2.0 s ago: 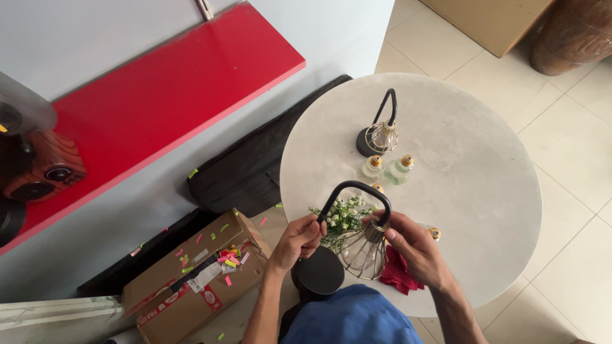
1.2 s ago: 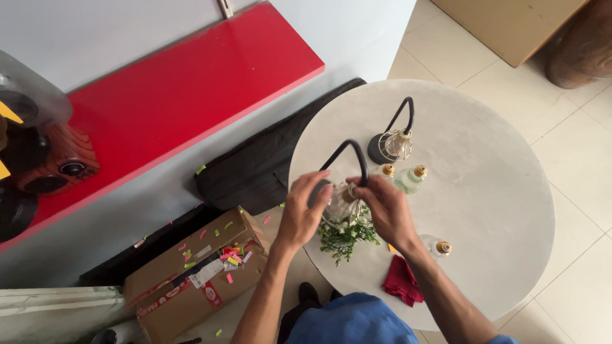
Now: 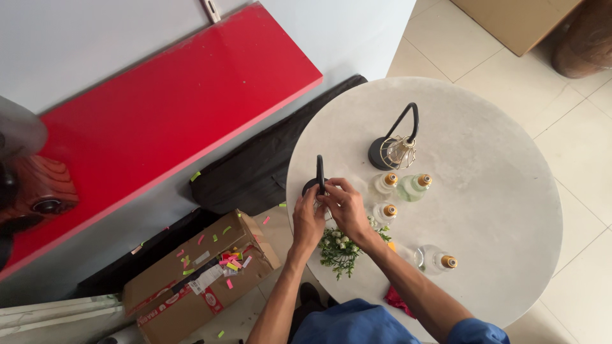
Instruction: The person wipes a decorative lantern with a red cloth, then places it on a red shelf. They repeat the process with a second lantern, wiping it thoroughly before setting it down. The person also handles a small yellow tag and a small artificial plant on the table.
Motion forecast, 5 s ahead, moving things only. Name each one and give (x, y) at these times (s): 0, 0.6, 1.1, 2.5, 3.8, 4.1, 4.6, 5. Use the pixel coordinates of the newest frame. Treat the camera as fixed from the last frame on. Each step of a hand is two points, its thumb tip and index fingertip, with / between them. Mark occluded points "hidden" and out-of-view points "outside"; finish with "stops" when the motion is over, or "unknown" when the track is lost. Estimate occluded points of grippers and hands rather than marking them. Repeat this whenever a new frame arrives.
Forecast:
black lamp with gold wire cage: (319, 191) (319, 196) (319, 204) stops
orange sticky tag pad: (391, 246) (391, 246) (391, 246) (394, 244) (333, 277) (335, 278) (343, 285) (342, 288)
left hand: (325, 203)/(321, 185) (326, 205)/(317, 188) (317, 216)/(304, 204) (359, 259)/(358, 251) (326, 274)/(336, 266) (328, 274)/(341, 266) (336, 280)/(350, 277) (334, 282)/(348, 283)
right hand: (323, 198)/(323, 187) (336, 200)/(335, 186) (411, 239)/(411, 230) (394, 258)/(398, 246) (349, 285)/(343, 271) (353, 281)/(349, 271) (364, 271)/(363, 264) (374, 267)/(369, 263)

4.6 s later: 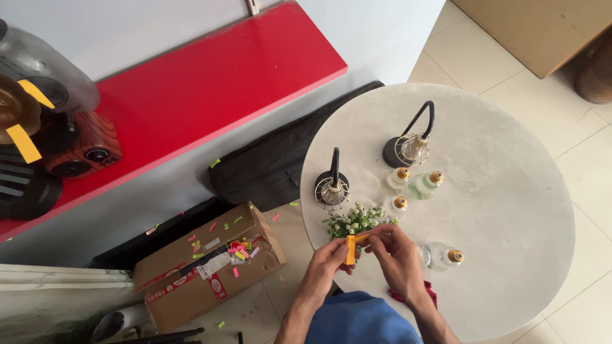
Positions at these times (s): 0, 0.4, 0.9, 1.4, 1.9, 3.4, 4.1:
orange sticky tag pad: (351, 249) (350, 252) (377, 263) (374, 274) (367, 268) (362, 272) (362, 272)
yellow sticky tag: (361, 237) (365, 237) (381, 232) (384, 237) (378, 238) (369, 245) (375, 249)
left hand: (345, 245)/(358, 245) (343, 248)/(356, 250) (375, 269)/(374, 264) (367, 281)/(371, 271) (360, 272)/(363, 265) (362, 249)/(364, 247) (341, 196)/(327, 175)
right hand: (372, 238)/(371, 233) (381, 236)/(377, 233) (395, 242)/(393, 239) (395, 249)/(393, 244) (388, 253)/(388, 248) (368, 253)/(367, 242) (378, 246)/(373, 244)

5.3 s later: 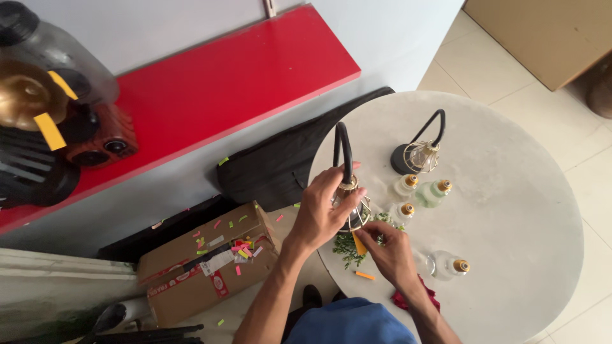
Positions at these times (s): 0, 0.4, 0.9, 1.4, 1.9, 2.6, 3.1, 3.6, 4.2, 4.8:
black lamp with gold wire cage: (349, 196) (344, 202) (341, 204) (339, 206) (345, 207) (327, 215) (307, 227) (290, 240) (270, 254) (276, 256)
yellow sticky tag: (359, 243) (349, 243) (346, 246) (345, 248) (345, 251) (327, 261) (314, 272) (303, 285) (281, 285) (289, 285)
left hand: (363, 189)/(356, 165) (361, 197)/(353, 170) (358, 198)/(349, 170) (357, 201)/(350, 175) (357, 204)/(350, 178) (338, 214)/(329, 186) (314, 223)/(302, 189) (293, 245)/(270, 203) (278, 300)/(239, 250) (302, 290)/(247, 250)
right hand: (360, 232)/(361, 229) (350, 230)/(356, 230) (344, 236)/(349, 233) (343, 235)/(349, 232) (341, 235)/(365, 207) (328, 234)/(332, 214) (309, 247)/(318, 225) (304, 259)/(311, 230) (293, 265)/(298, 241) (300, 265)/(299, 237)

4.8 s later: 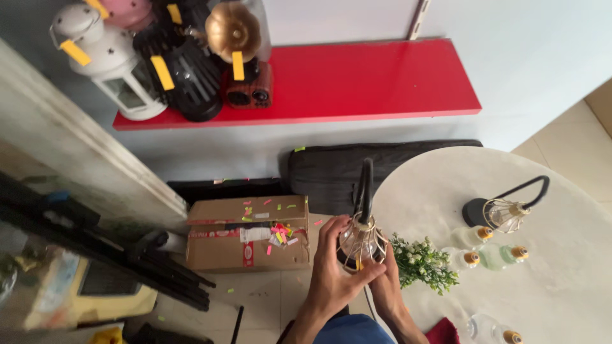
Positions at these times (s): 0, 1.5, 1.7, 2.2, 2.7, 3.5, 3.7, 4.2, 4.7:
black lamp with gold wire cage: (361, 234) (318, 54) (313, 47) (308, 44) (304, 45) (301, 28) (300, 24) (295, 13) (293, 10)
yellow sticky tag: (359, 265) (322, 115) (320, 112) (315, 103) (314, 98) (310, 80) (309, 75) (305, 65) (304, 62)
left hand: (384, 270)/(345, 217) (337, 62)/(314, 39) (330, 54)/(308, 35) (325, 51)/(303, 33) (287, 99)/(285, 83) (304, 109)/(297, 73) (303, 101)/(296, 67) (304, 89)/(290, 58) (307, 86)/(289, 55)
right hand: (366, 254)/(370, 231) (330, 125)/(332, 90) (334, 121)/(333, 89) (327, 107)/(324, 83) (326, 96)/(326, 79) (322, 78)/(322, 66) (321, 74)/(321, 62) (325, 67)/(317, 50) (330, 74)/(316, 47)

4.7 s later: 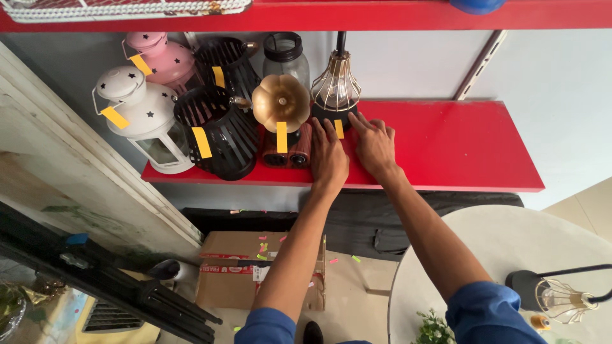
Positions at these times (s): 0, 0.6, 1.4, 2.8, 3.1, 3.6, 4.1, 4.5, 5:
left hand: (339, 152)/(324, 120) (339, 146)/(324, 117) (341, 147)/(325, 114) (365, 260)/(357, 234) (390, 298)/(383, 270) (424, 338)/(420, 306) outside/(483, 332) outside outside/(541, 343)
right hand: (364, 140)/(353, 113) (359, 141)/(353, 110) (357, 143)/(356, 109) (400, 273)/(407, 246) (412, 314)/(419, 286) outside/(446, 326) outside outside (562, 337)/(578, 328)

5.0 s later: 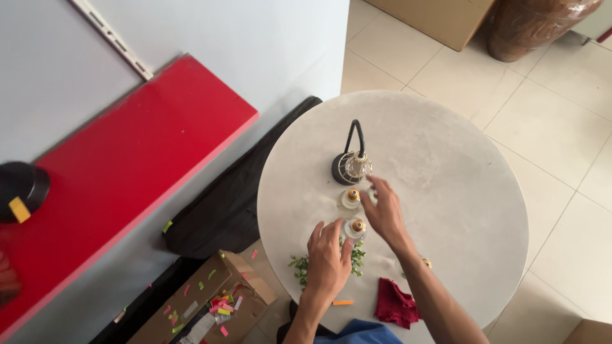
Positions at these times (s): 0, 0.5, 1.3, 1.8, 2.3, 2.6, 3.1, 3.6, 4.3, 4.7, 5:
black lamp with gold wire cage: (354, 162) (353, 160) (348, 156) (336, 185) (307, 264) (304, 287) (307, 312) (310, 317) (310, 320) (301, 326) (288, 333)
red cloth: (396, 303) (396, 303) (396, 303) (396, 303) (396, 303) (396, 303) (396, 303) (396, 303) (382, 295) (380, 292) (350, 300)
left hand: (351, 240)/(342, 218) (346, 240)/(337, 221) (326, 259)/(317, 241) (314, 266)/(300, 245) (346, 308)/(296, 259) (332, 308)/(298, 273) (327, 321)/(307, 291) (315, 319)/(310, 291) (296, 310)/(305, 293) (281, 317)/(296, 302) (257, 325)/(280, 306)
right hand: (362, 192)/(368, 175) (360, 152)/(365, 141) (362, 159)/(360, 153) (366, 193)/(361, 187) (325, 268)/(316, 251) (310, 292)/(301, 277) (311, 312)/(305, 295) (376, 289)/(379, 269) (372, 319)/(382, 293) (376, 313)/(381, 296) (343, 330)/(346, 310)

